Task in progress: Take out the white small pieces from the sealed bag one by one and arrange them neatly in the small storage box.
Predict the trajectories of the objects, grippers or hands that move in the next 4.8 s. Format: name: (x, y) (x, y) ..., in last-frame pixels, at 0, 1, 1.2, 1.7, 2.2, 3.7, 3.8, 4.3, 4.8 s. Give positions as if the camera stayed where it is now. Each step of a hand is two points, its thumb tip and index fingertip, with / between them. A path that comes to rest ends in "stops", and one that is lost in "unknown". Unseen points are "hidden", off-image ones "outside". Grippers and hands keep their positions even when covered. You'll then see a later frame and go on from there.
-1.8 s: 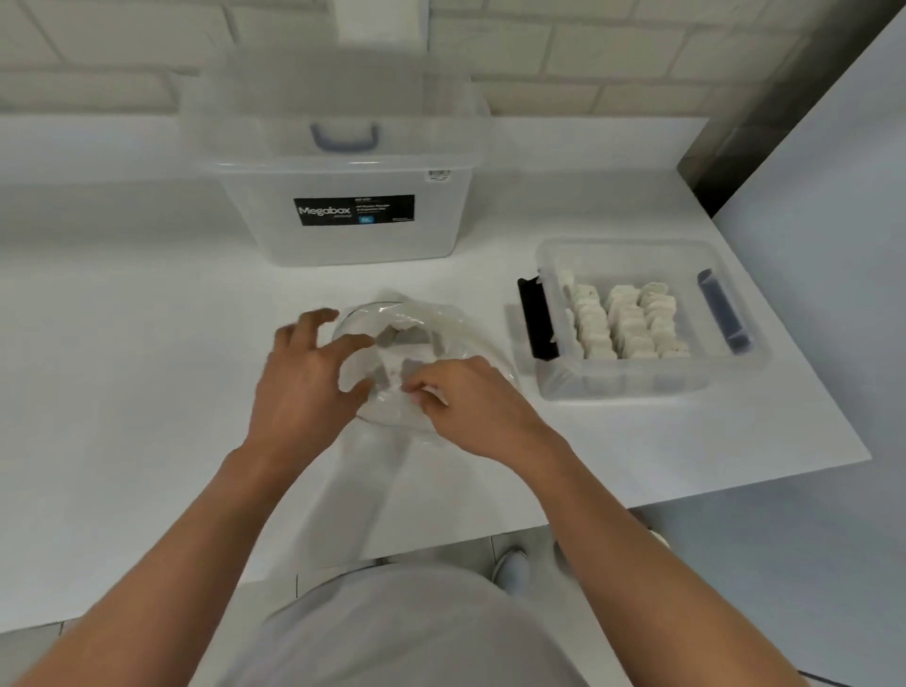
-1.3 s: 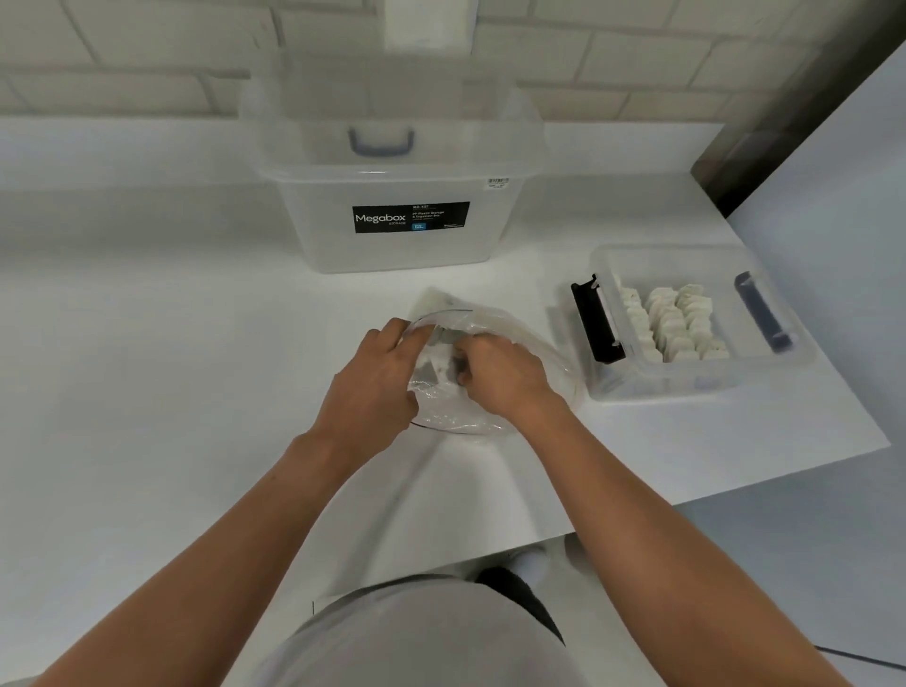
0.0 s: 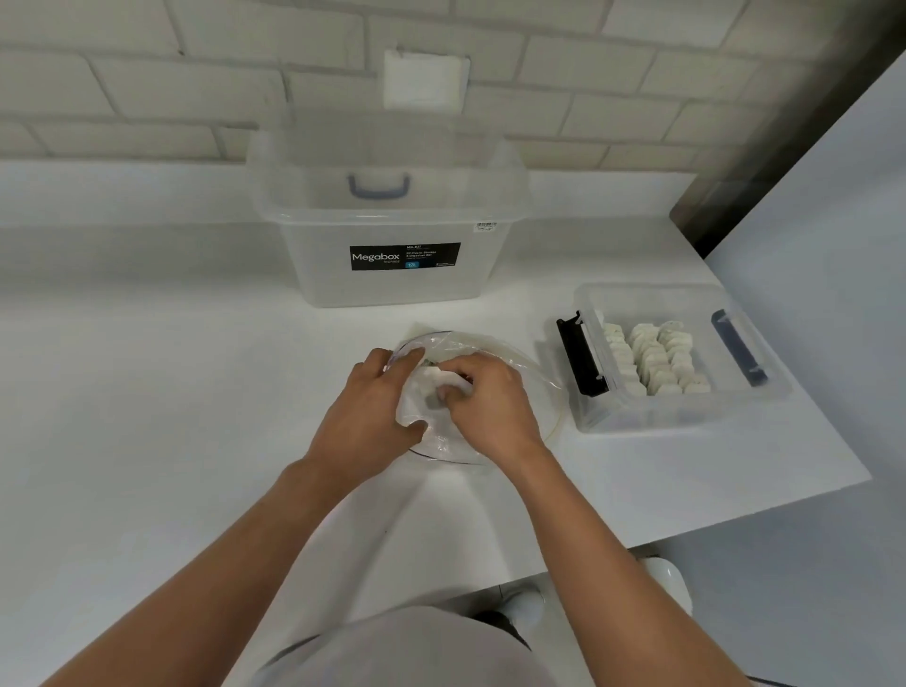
clear plastic zip bag: (464, 398) (487, 392) (487, 392) (487, 392) (487, 392) (487, 392) (487, 392) (487, 392) (467, 397)
small white sachet: (453, 382) (597, 350) (659, 319) (631, 329) (617, 340) (617, 324) stops
small white sachet: (436, 382) (535, 339) (582, 338) (646, 325) (641, 331) (630, 350) (629, 351) (626, 348) (623, 346)
left hand: (422, 423)/(423, 347) (527, 335)/(533, 341) (570, 344)/(576, 343) (636, 336)/(639, 331) (634, 339)/(629, 333) (656, 402)/(622, 354) (655, 403)/(621, 355) (566, 379)/(564, 360) (403, 418)/(418, 351)
right hand: (451, 392)/(427, 386) (610, 345)/(609, 334) (692, 314)/(687, 311) (649, 316)/(639, 317) (631, 321)/(634, 324) (625, 338)/(633, 334) (623, 337)/(635, 332) (670, 325)/(672, 322) (506, 413)/(476, 401)

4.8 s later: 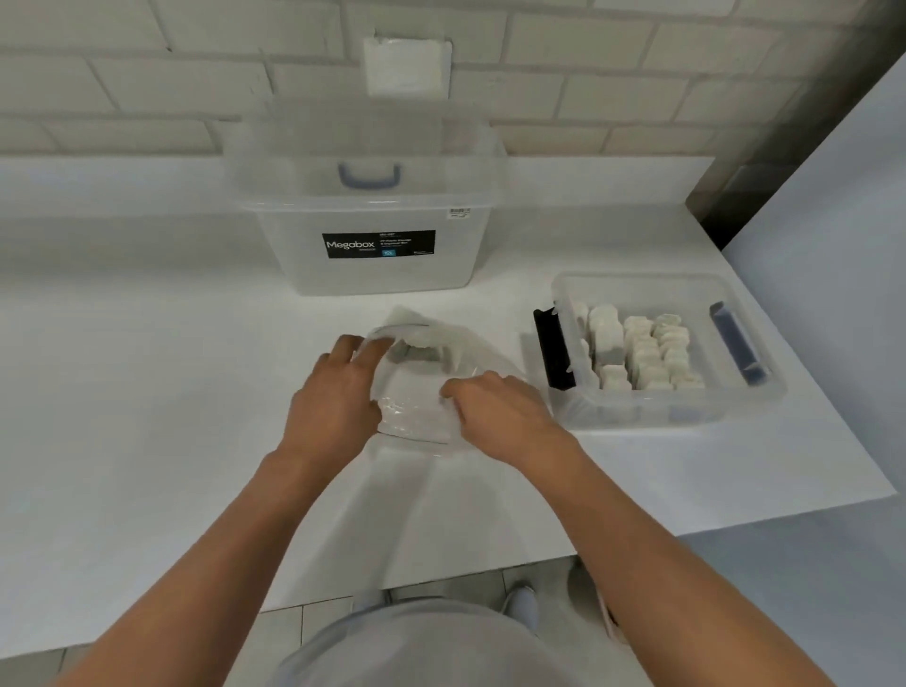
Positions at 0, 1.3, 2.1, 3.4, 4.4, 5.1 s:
small white sachet: hidden hidden hidden (426, 390) (421, 400) (453, 386)
small white sachet: hidden hidden hidden (393, 388) (387, 410) (419, 392)
left hand: (366, 404)/(384, 339) (377, 424)/(413, 340) (381, 418)/(416, 341) (415, 396)/(417, 375) (395, 413)/(405, 414) (401, 400)/(405, 398)
right hand: (471, 404)/(445, 391) (480, 401)/(474, 410) (486, 374)/(485, 374) (445, 376)/(425, 362) (435, 404)/(441, 385) (471, 388)/(455, 358)

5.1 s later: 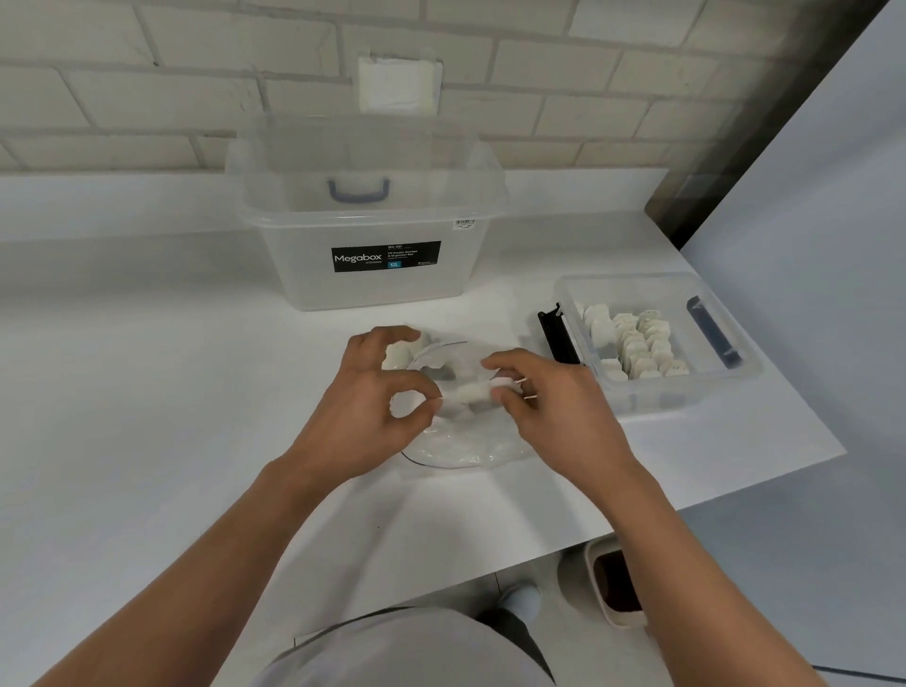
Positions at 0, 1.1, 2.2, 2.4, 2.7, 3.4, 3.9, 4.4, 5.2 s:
clear plastic zip bag: (460, 411) (460, 411) (460, 411) (460, 411) (460, 411) (460, 411) (458, 392) (448, 388) (447, 389)
small white sachet: (486, 388) (690, 266) hidden hidden hidden hidden hidden hidden hidden
small white sachet: (452, 397) (659, 292) (645, 320) (652, 321) (631, 353) (616, 366) stops
left hand: (436, 405)/(440, 403) (640, 288)/(641, 294) (624, 320)/(626, 309) (639, 326)/(632, 308) (643, 377)/(601, 326) (556, 339)/(546, 312) (398, 399)/(412, 346) (394, 391)/(420, 327) (423, 390)/(426, 334)
right hand: (502, 388)/(485, 361) (720, 252)/(716, 253) (663, 311)/(649, 291) (663, 300)/(657, 301) (643, 334)/(638, 335) (640, 327)/(638, 329) (482, 426)/(467, 432) (437, 374)/(430, 351) (473, 372)/(466, 374)

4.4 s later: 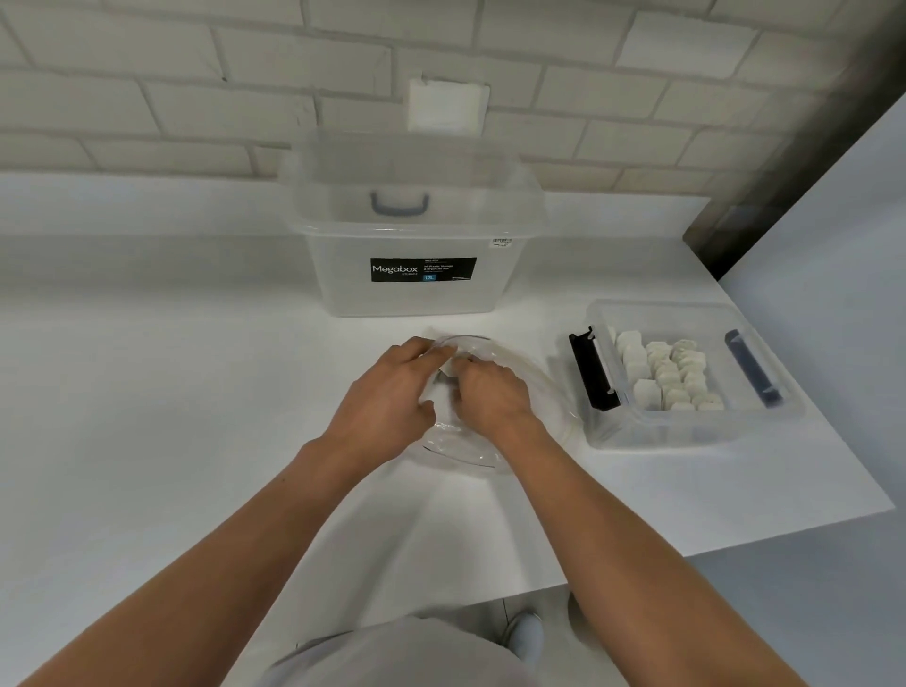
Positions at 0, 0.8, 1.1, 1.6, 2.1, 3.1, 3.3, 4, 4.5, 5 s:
small white sachet: hidden (478, 382) (499, 368) (553, 333) (633, 338) (669, 391) (654, 398) stops
small white sachet: hidden (468, 376) (484, 368) (536, 334) (607, 338) (628, 334) (634, 338) (678, 363) (664, 357) (664, 354)
left hand: (421, 402)/(452, 340) (450, 404)/(457, 348) (495, 389)/(498, 352) (545, 337)/(543, 335) (632, 360)/(621, 342) (651, 359)/(647, 345) (659, 363)/(649, 346) (691, 386)/(679, 359) (676, 403)/(624, 348) (675, 401)/(627, 348)
right hand: (463, 388)/(458, 364) (501, 390)/(494, 391) (524, 378)/(516, 379) (573, 323)/(568, 311) (653, 321)/(647, 309) (684, 380)/(680, 375) (667, 393)/(665, 389) (712, 350)/(701, 341) (695, 339)/(677, 342) (680, 333)/(696, 328)

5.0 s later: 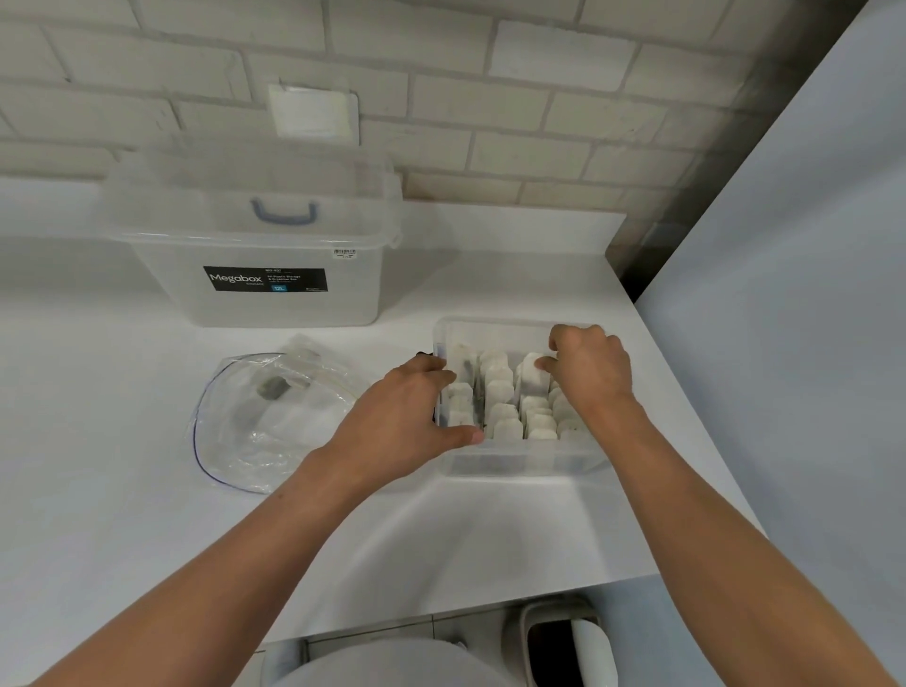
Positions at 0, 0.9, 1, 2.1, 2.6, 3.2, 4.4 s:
clear plastic zip bag: (276, 418) (279, 403) (272, 397) (282, 408) (279, 407) (283, 405) (287, 408)
small white sachet: hidden hidden hidden (280, 402) (287, 417) (281, 410) (320, 340)
small white sachet: hidden hidden hidden (267, 416) (269, 419) (265, 410) (293, 344)
left hand: (484, 429)/(456, 368) (208, 421)/(224, 349) (200, 415)/(225, 340) (214, 420)/(243, 334) (215, 421)/(247, 336) (233, 418)/(251, 350) (281, 330)/(293, 338)
right hand: (544, 354)/(563, 349) (320, 437)/(300, 408) (326, 425)/(327, 361) (287, 412)/(280, 381) (301, 400)/(289, 401) (290, 402)/(276, 396) (339, 355)/(347, 345)

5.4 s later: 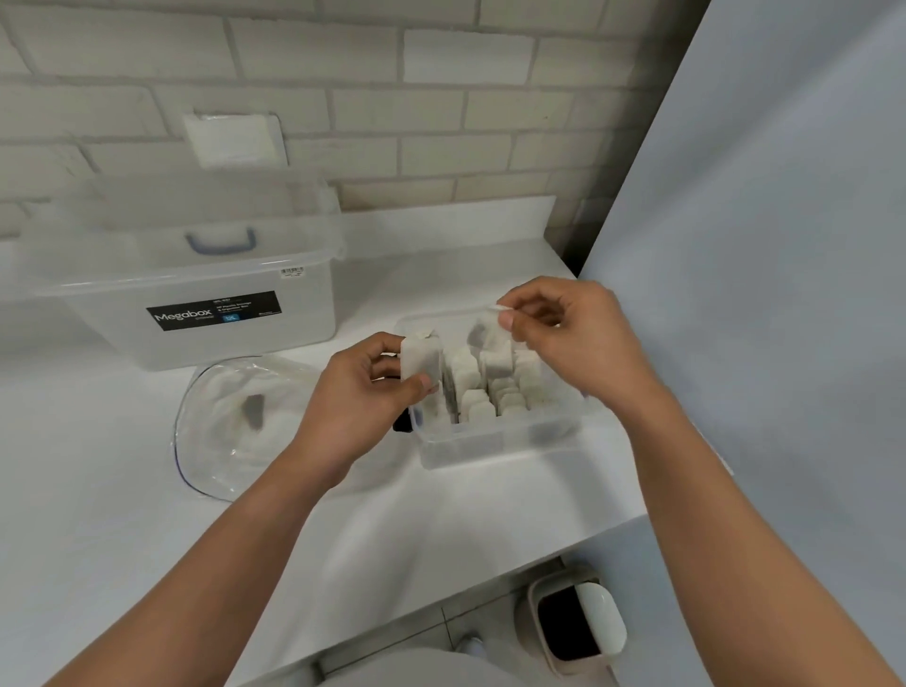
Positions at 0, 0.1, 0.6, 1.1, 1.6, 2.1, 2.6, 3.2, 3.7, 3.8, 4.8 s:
clear plastic zip bag: (255, 428) (255, 428) (255, 428) (255, 428) (255, 428) (255, 428) (255, 428) (255, 428) (249, 433) (248, 434) (221, 446)
small white sachet: (488, 331) (516, 319) (502, 373) (498, 367) (498, 367) (498, 367) (498, 367) (498, 367) (498, 367) (498, 367) hidden
small white sachet: (420, 364) (422, 366) (431, 370) (439, 361) (478, 346) (510, 388) (509, 387) (504, 385) (504, 385) (504, 385) hidden
small white sachet: (249, 412) (249, 412) (249, 412) (249, 412) (249, 412) (249, 412) (249, 412) (249, 412) hidden hidden (298, 408)
left hand: (430, 380)/(428, 357) (431, 378)/(429, 359) (431, 385)/(431, 369) (442, 379)/(436, 367) (457, 390)/(450, 368) (456, 436)/(458, 426) (453, 434)/(455, 416) (215, 444)/(214, 411) (193, 462)/(214, 390) (193, 465)/(212, 393) (285, 432)/(278, 399)
right hand: (503, 315)/(500, 309) (528, 300)/(524, 296) (508, 363)/(503, 360) (512, 324)/(501, 314) (497, 326)/(490, 325) (519, 369)/(509, 374) (523, 357)/(526, 358) (288, 457)/(269, 454) (261, 428)/(252, 423) (260, 430)/(259, 431) (327, 394)/(286, 387)

